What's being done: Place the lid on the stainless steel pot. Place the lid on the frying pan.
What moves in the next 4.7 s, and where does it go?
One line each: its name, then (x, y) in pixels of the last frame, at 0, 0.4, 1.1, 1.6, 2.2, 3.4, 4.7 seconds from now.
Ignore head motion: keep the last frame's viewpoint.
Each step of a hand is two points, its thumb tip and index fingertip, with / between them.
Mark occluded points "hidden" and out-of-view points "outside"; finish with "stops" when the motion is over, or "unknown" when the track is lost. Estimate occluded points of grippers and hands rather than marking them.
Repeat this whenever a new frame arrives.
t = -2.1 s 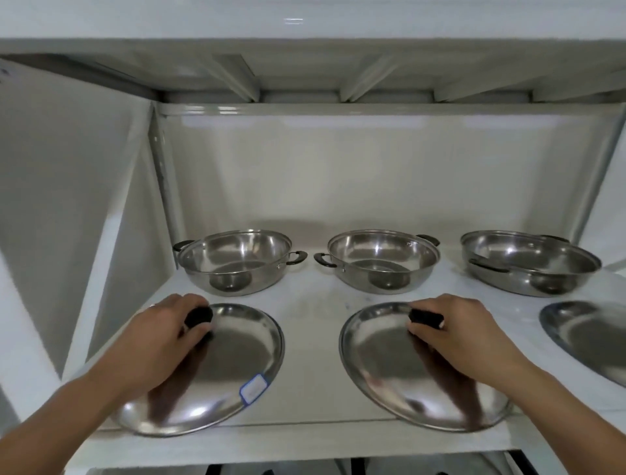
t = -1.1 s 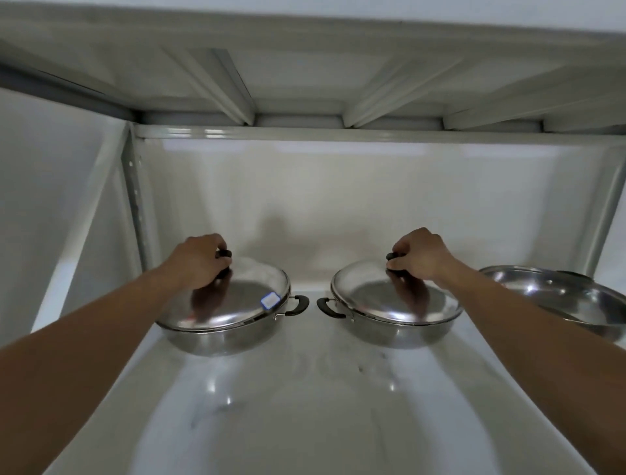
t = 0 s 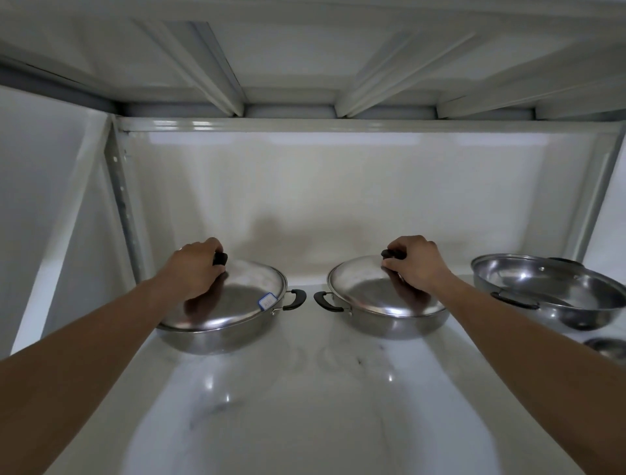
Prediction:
steel lid with black knob: (608, 350) (608, 350) outside (557, 270) (531, 281) (582, 392) hidden
left hand: (219, 263)/(214, 252) (234, 249)/(228, 230) (518, 303)/(524, 317) (516, 303)/(528, 312) (515, 302)/(528, 312) unknown
right hand: (385, 262)/(389, 259) (489, 236)/(482, 222) outside (588, 246)/(593, 245) (546, 261)/(551, 258) outside outside

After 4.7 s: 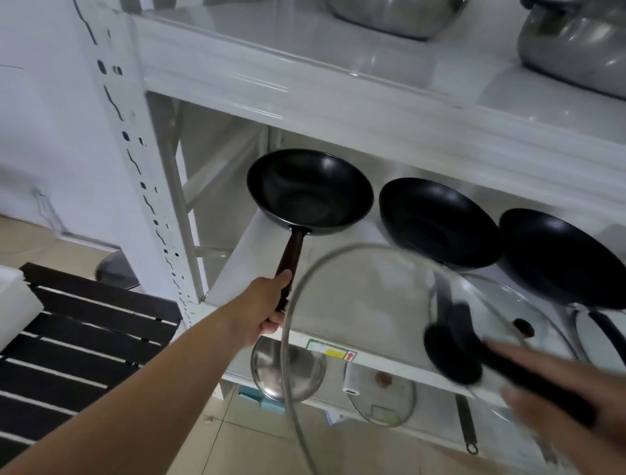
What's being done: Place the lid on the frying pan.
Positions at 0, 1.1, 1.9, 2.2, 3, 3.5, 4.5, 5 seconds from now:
glass lid with black stand handle: (421, 367) (315, 188) (293, 172) stops
glass lid with brown wooden knob: (509, 338) (509, 338) (509, 338) (501, 351) (535, 294) (446, 225) stops
left hand: (289, 276)/(291, 294) (288, 278)/(294, 292) (262, 311)/(273, 323) (428, 326)/(427, 342) (448, 312)/(458, 327) (446, 312)/(458, 323) stops
right hand: (483, 438)/(475, 395) (318, 171)/(318, 169) (508, 265)/(499, 253) (510, 326)/(520, 326) (552, 254)/(557, 260) (446, 201)/(453, 202) (441, 200)/(448, 199) (447, 209)/(451, 201)

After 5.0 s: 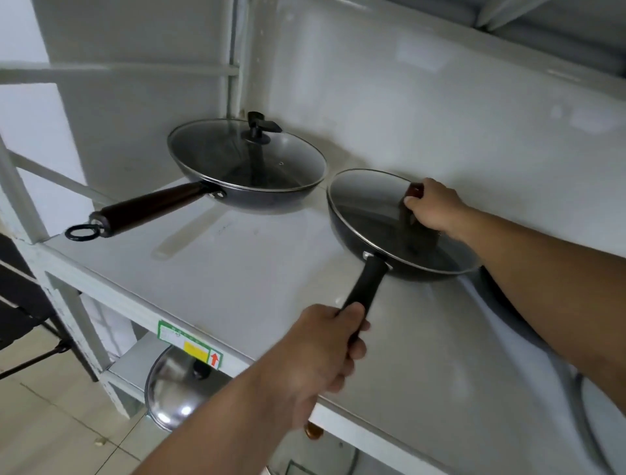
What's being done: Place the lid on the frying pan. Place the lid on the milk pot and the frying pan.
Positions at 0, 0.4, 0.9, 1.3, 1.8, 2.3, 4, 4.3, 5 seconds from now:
glass lid with brown wooden knob: outside outside outside outside outside (618, 317) (567, 285) (567, 285) hidden
left hand: (357, 306)/(371, 330) (367, 374)/(376, 391) outside outside outside outside unknown
right hand: (409, 198)/(419, 194) outside outside outside outside (619, 275)/(624, 276) unknown

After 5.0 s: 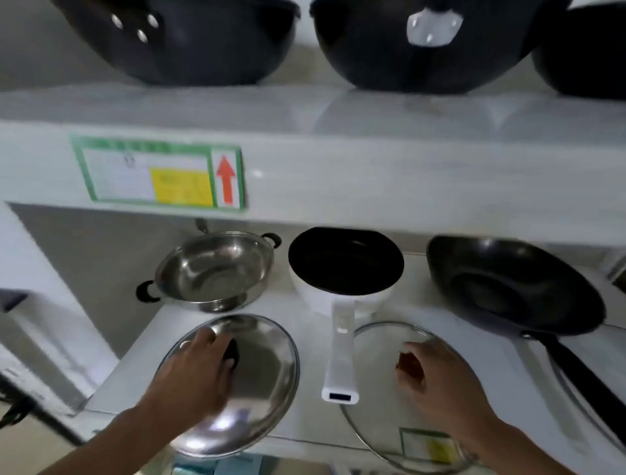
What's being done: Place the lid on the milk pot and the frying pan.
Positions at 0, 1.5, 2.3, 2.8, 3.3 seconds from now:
small steel lid with black knob: (230, 384) (220, 264) (223, 266) (219, 266) (322, 360)
glass lid with amber crown knob: (409, 395) (333, 267) (327, 272) (318, 273) (384, 348)
left hand: (228, 365)/(228, 351) (222, 237)/(216, 231) (221, 242)/(215, 237) (221, 245)/(215, 234) (450, 452)/(470, 432)
right hand: (395, 372)/(398, 346) (337, 239)/(351, 236) (334, 243)/(351, 236) (333, 246)/(352, 220) outside

